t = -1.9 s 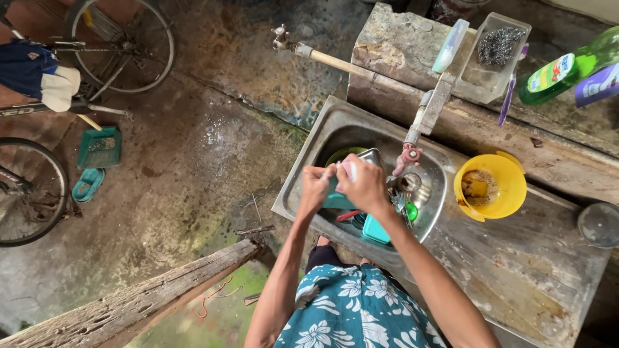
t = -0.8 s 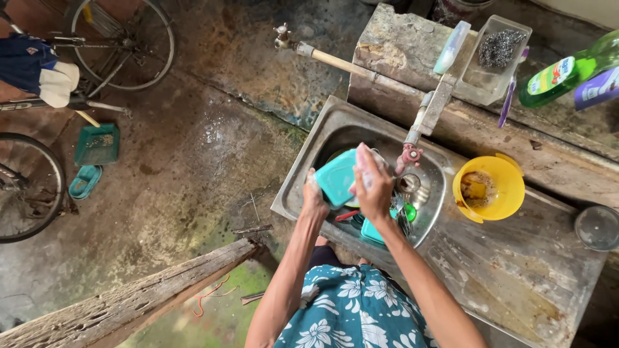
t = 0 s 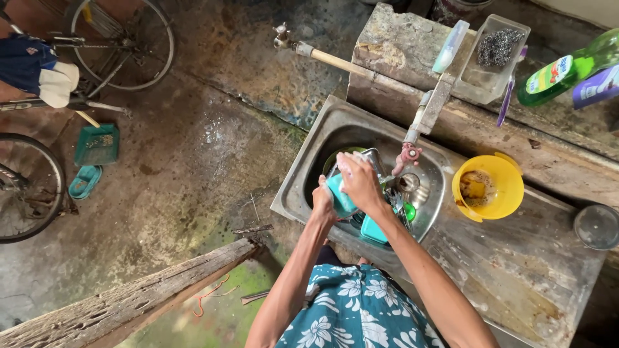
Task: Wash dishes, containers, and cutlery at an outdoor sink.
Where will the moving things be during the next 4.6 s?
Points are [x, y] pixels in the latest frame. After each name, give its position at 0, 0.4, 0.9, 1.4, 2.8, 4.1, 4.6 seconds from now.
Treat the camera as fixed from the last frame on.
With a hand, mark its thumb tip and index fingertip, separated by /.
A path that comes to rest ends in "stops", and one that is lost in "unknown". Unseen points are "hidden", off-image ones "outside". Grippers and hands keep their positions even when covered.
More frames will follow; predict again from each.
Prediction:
teal plastic container: [340, 194] [338, 181] [344, 183] [404, 226] [537, 205] [551, 213] [551, 213]
teal plastic container: [374, 230] [374, 230] [374, 230] [374, 230] [374, 230] [396, 171] [379, 177]
pink sponge cloth: [344, 165] [366, 164] [368, 211] [430, 251] [568, 189] [578, 278] [506, 234]
left hand: [321, 176]/[337, 181] [313, 179]/[328, 174] [308, 182]/[314, 178] [413, 255]/[400, 253] [371, 201]/[363, 204] [371, 160]/[385, 164] [361, 177]/[374, 176]
right hand: [340, 173]/[334, 159] [353, 178]/[349, 157] [379, 173]/[361, 173] [423, 233]/[425, 235] [561, 195]/[564, 188] [571, 268]/[582, 263] [540, 226]/[514, 211]

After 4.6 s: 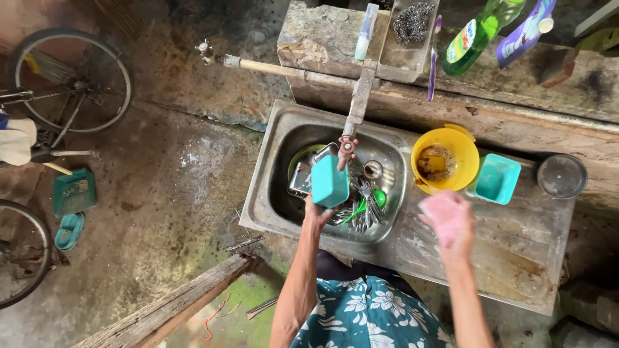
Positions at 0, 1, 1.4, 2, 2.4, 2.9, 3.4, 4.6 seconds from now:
teal plastic container: [330, 181] [346, 178] [341, 168] [331, 200] [319, 202] [299, 200] [305, 197] [298, 194]
pink sponge cloth: [443, 216] [420, 212] [406, 210] [365, 214] [335, 204] [300, 235] [294, 198] [313, 227]
left hand: [316, 183]/[329, 179] [358, 186]/[355, 183] [324, 175]/[331, 172] [301, 185]/[330, 189] [309, 197]/[315, 190] [277, 197]/[302, 192] [283, 199]/[308, 195] [281, 188]/[302, 185]
right hand: [469, 202]/[449, 191] [439, 200]/[432, 190] [424, 197]/[417, 187] [350, 200]/[358, 191] [317, 210]/[324, 204] [289, 237]/[297, 224] [287, 209]/[293, 189] [314, 224]/[307, 220]

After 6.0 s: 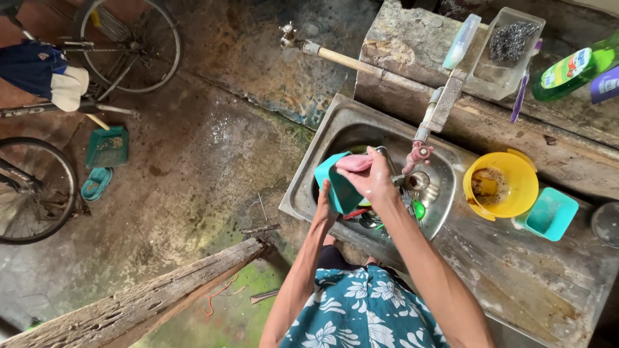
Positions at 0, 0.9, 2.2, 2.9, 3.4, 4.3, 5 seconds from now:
teal plastic container: [339, 183] [346, 186] [345, 171] [340, 176] [341, 180] [343, 188] [354, 178]
pink sponge cloth: [355, 163] [343, 177] [351, 210] [356, 213] [366, 201] [369, 212] [352, 214]
left hand: [326, 180]/[337, 175] [326, 180]/[348, 179] [328, 166]/[344, 164] [320, 162]/[348, 171] [336, 159]/[351, 167] [340, 169]/[349, 180] [346, 162]/[360, 171]
right hand: [370, 148]/[362, 156] [337, 183]/[335, 190] [348, 214]/[346, 202] [362, 211]/[347, 202] [367, 196]/[368, 193] [369, 204]/[357, 196] [357, 220]/[353, 205]

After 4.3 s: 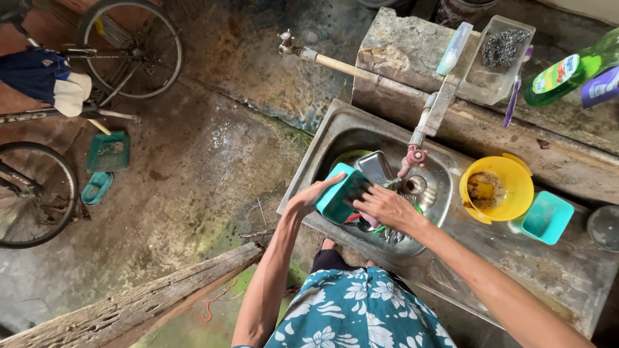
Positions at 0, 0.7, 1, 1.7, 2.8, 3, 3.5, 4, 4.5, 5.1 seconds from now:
teal plastic container: [342, 193] [353, 183] [343, 173] [343, 177] [354, 186] [352, 189] [345, 194] [352, 188] stops
pink sponge cloth: [368, 217] [351, 219] [345, 208] [345, 198] [357, 215] [348, 219] [358, 216] [345, 191] [353, 218] [375, 181]
left hand: [340, 175]/[348, 185] [345, 168]/[360, 177] [322, 164]/[344, 167] [315, 169]/[346, 165] [325, 173]/[354, 174] [324, 179]/[352, 180] [320, 178]/[347, 179] [326, 174]/[354, 176] [325, 172]/[353, 177] [344, 181]/[352, 177]
right hand: [368, 210]/[356, 201] [356, 225]/[352, 210] [332, 210]/[338, 194] [347, 199]/[338, 188] [364, 214]/[350, 205] [357, 219]/[347, 210] [356, 205]/[357, 203] [352, 199]/[342, 175] [361, 218]/[346, 209] [356, 186]/[356, 177]

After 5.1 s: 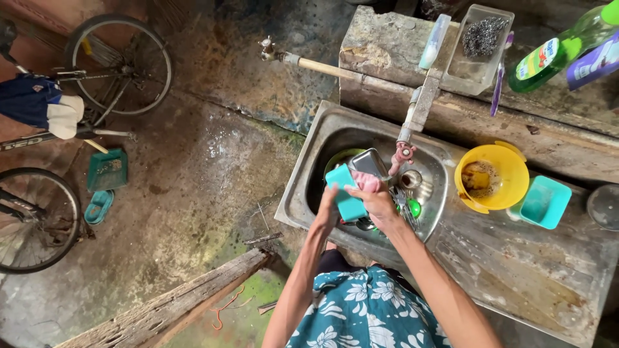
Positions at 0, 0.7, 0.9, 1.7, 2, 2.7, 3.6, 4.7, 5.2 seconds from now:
teal plastic container: [345, 192] [333, 194] [335, 192] [318, 181] [331, 189] [328, 194] [335, 191] [329, 192] [327, 191]
pink sponge cloth: [366, 182] [356, 174] [349, 192] [341, 187] [348, 197] [351, 186] [348, 195] [359, 194] [360, 185]
left hand: [336, 184]/[345, 179] [313, 183]/[329, 178] [313, 185]/[328, 180] [287, 183]/[312, 169] [309, 163]/[322, 168] [310, 174]/[315, 176] [325, 168]/[321, 190] [307, 168]/[319, 172] [299, 170]/[307, 173]
right hand: [347, 189]/[346, 180] [336, 183]/[359, 149] [342, 165]/[345, 177] [324, 174]/[327, 177] [330, 178]/[342, 188] [335, 186]/[339, 182] [329, 179]/[345, 187] [345, 171]/[351, 188] [348, 175]/[347, 183]

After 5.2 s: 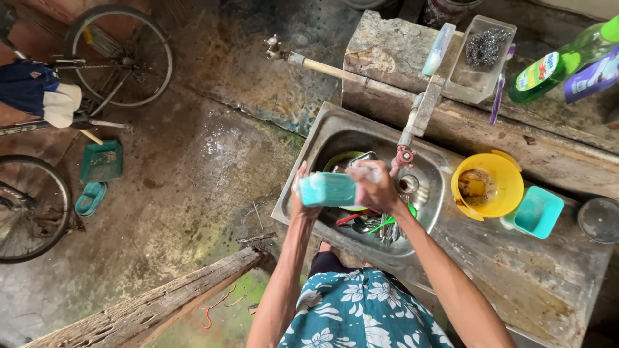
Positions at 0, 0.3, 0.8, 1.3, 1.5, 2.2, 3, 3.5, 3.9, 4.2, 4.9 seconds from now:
teal plastic container: [328, 189] [340, 192] [337, 189] [339, 192] [342, 187] [338, 179] [333, 175] [341, 177] [349, 202] [432, 212] [544, 220]
pink sponge cloth: [363, 185] [376, 189] [364, 189] [367, 185] [369, 199] [358, 196] [330, 202] [337, 200] [377, 198] [463, 221] [531, 243]
left hand: [301, 167]/[308, 171] [305, 168]/[325, 179] [316, 161]/[311, 188] [315, 166]/[317, 189] [318, 171]/[332, 171] [312, 168]/[334, 171] [323, 179]/[331, 177] [329, 182]/[342, 180] [345, 197]/[351, 193] [380, 203]/[391, 210] [362, 156]/[372, 165]
right hand: [352, 174]/[350, 182] [362, 165]/[368, 186] [352, 171]/[357, 186] [355, 169]/[351, 177] [368, 157]/[354, 166] [373, 164]/[356, 188] [326, 197]/[306, 183] [322, 213]/[317, 183] [372, 204]/[358, 193] [453, 224]/[464, 203] [558, 240]/[558, 241]

